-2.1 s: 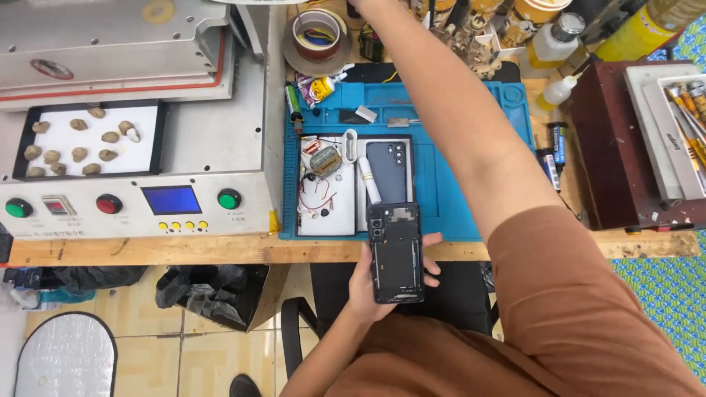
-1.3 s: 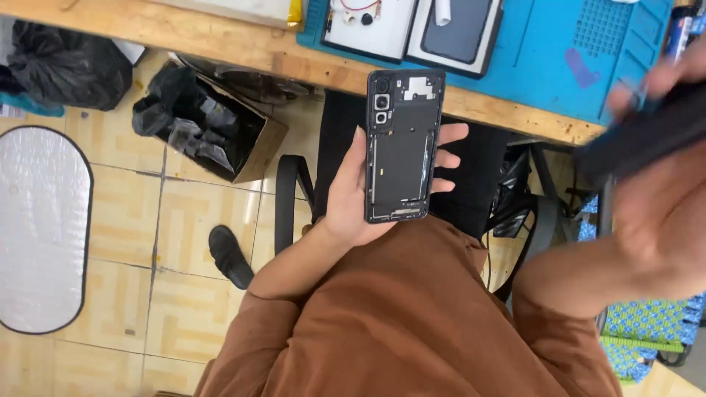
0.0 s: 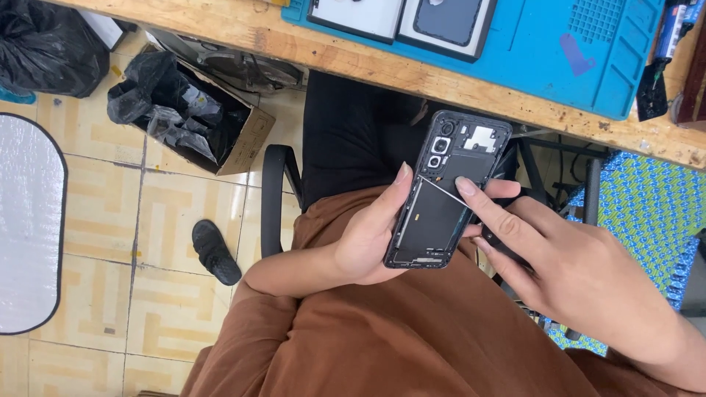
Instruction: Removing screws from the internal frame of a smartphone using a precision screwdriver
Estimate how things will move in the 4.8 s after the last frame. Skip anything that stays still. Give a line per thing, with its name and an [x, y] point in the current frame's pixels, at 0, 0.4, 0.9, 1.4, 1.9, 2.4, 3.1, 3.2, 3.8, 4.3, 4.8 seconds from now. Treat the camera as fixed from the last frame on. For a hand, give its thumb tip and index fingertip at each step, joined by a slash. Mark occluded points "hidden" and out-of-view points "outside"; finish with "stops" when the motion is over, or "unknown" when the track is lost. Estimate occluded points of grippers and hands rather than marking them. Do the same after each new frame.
black smartphone with back removed: [446, 190] [446, 190] [448, 182] [449, 148] [449, 149] [452, 157] [454, 134] [453, 134] [458, 147] stops
black electric precision screwdriver: [496, 234] [498, 235] [502, 228] [562, 157] [553, 162] [556, 163] stops
left hand: [408, 167]/[482, 169] [411, 163]/[489, 170] [415, 152]/[488, 161] [477, 179]/[452, 117] [473, 179]/[456, 129] [474, 186]/[469, 142] [480, 170]/[450, 107] [475, 168]/[446, 106] [474, 175]/[464, 129] [480, 181]/[471, 137] [477, 186]/[465, 135]
right hand: [482, 256]/[464, 187] [482, 253]/[463, 188] [486, 241]/[470, 174] [608, 139]/[567, 102] [582, 150]/[553, 85] [587, 151]/[559, 80] [578, 159]/[568, 81] [577, 159]/[567, 80] [584, 159]/[574, 75] [583, 160]/[583, 75] [587, 161]/[577, 75]

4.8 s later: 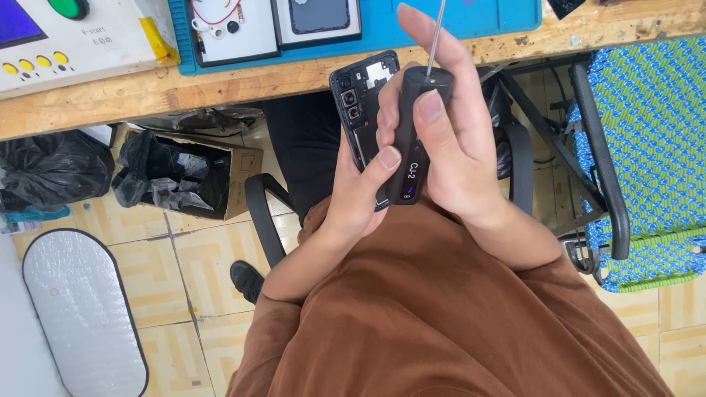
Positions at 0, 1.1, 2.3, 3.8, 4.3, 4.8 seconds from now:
black smartphone with back removed: [366, 125] [363, 152] [364, 157] [358, 151] [361, 153] [365, 153]
black electric precision screwdriver: [418, 115] [421, 183] [426, 186] [420, 186] [424, 188] [427, 189]
left hand: [393, 152]/[378, 105] [310, 130]/[398, 108] [318, 133]/[404, 120] [310, 133]/[394, 115] [315, 133]/[399, 117] [318, 130]/[401, 115]
right hand: [422, 100]/[406, 17] [413, 192]/[377, 150] [419, 195]/[377, 153] [413, 194]/[376, 150] [417, 197]/[380, 153] [417, 202]/[382, 156]

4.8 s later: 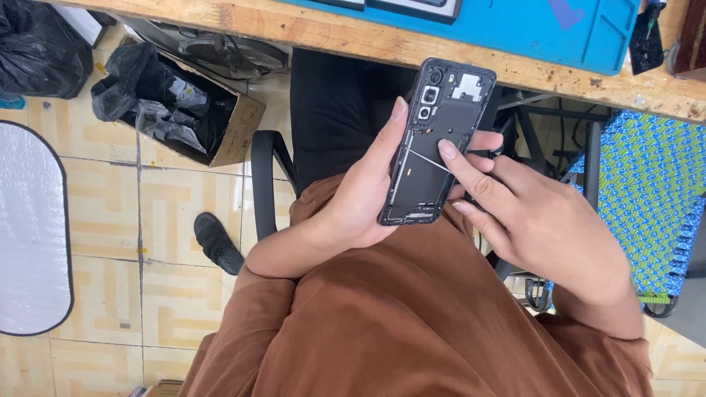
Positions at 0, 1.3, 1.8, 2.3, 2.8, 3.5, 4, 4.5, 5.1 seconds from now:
black smartphone with back removed: [437, 142] [438, 145] [437, 143] [440, 143] [439, 143] [439, 142] [429, 122] [424, 116] [421, 116]
black electric precision screwdriver: [480, 197] [479, 204] [482, 197] [485, 195] [483, 196] [485, 196] [465, 215] [460, 213] [458, 213]
left hand: [401, 103]/[486, 116] [406, 104]/[490, 122] [405, 105]/[486, 119] [407, 106]/[488, 119] [406, 105]/[484, 114] [407, 104]/[487, 121] [393, 85]/[474, 99] [384, 82]/[464, 88] [385, 80]/[461, 85]
right hand: [460, 207]/[448, 150] [463, 215]/[446, 163] [463, 209]/[450, 154] [464, 205]/[453, 149] [462, 207]/[451, 150] [460, 207]/[453, 150] [452, 217]/[431, 175] [443, 219]/[424, 174] [441, 218]/[421, 175]

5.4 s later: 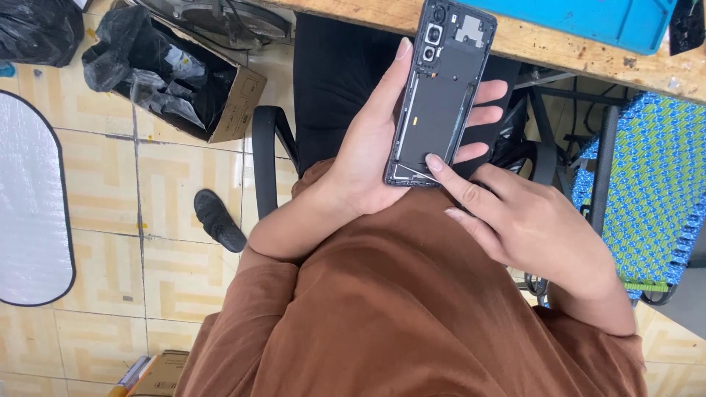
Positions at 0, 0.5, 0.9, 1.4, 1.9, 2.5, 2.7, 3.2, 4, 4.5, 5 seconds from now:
black smartphone with back removed: [440, 94] [440, 90] [443, 93] [443, 92] [443, 91] [443, 88] [444, 87] [441, 84] [439, 87] [437, 80] [437, 80]
left hand: [402, 52]/[485, 60] [402, 50]/[485, 58] [406, 50]/[488, 59] [407, 50]/[488, 61] [407, 46]/[488, 60] [407, 41]/[489, 59] [408, 41]/[491, 57] [402, 38]/[487, 51] [401, 36]/[488, 53] [400, 33]/[484, 49] [398, 27]/[485, 44]

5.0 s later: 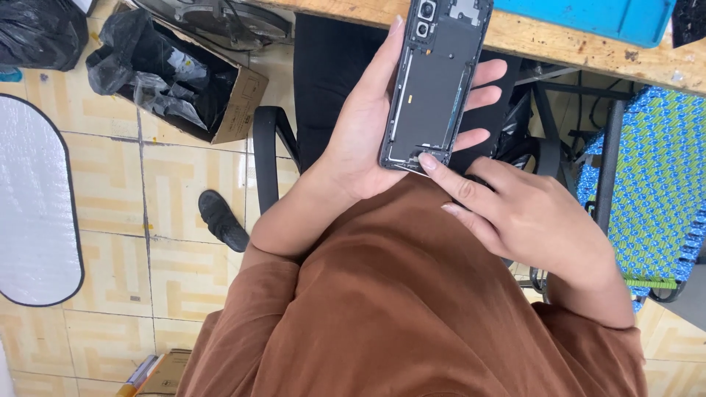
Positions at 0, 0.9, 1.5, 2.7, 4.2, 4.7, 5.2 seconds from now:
black smartphone with back removed: [436, 78] outside outside stops
black electric precision screwdriver: [470, 201] [651, 56] [666, 27] [539, 161] [607, 70] [599, 68] [593, 74]
left hand: [394, 26]/[483, 41] outside outside [486, 125]/[460, 127] [474, 19]/[491, 21] [463, 13]/outside [469, 7]/outside
right hand: [453, 205]/[429, 164] [594, 49]/outside [631, 15]/[656, 9] [522, 168]/[501, 165] [576, 84]/[587, 18] [570, 83]/[582, 19] [561, 83]/[578, 22]

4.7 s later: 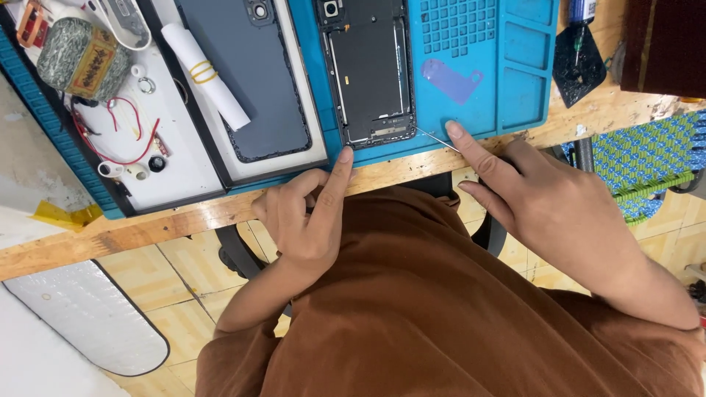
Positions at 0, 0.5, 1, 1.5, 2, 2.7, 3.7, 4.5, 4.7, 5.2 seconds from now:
black electric precision screwdriver: [490, 176] [485, 182] [475, 188] [472, 190] [470, 190] [460, 193] [445, 196] [434, 199] stops
left hand: [339, 157]/[341, 152] [340, 158]/[342, 152] [339, 156]/[342, 153] [343, 157]/[343, 153] [344, 160]/[343, 152] [343, 160]/[343, 152] [343, 160]/[345, 154] [346, 162]/[346, 153] [337, 189]/[343, 196] [241, 362]/outside
right hand: [470, 186]/[457, 130] [461, 187]/[454, 135] [452, 193]/[449, 141] [448, 193]/[447, 143] [446, 193]/[444, 144] [436, 196]/[436, 145] [422, 200]/[423, 150] [413, 202]/[414, 154] stops

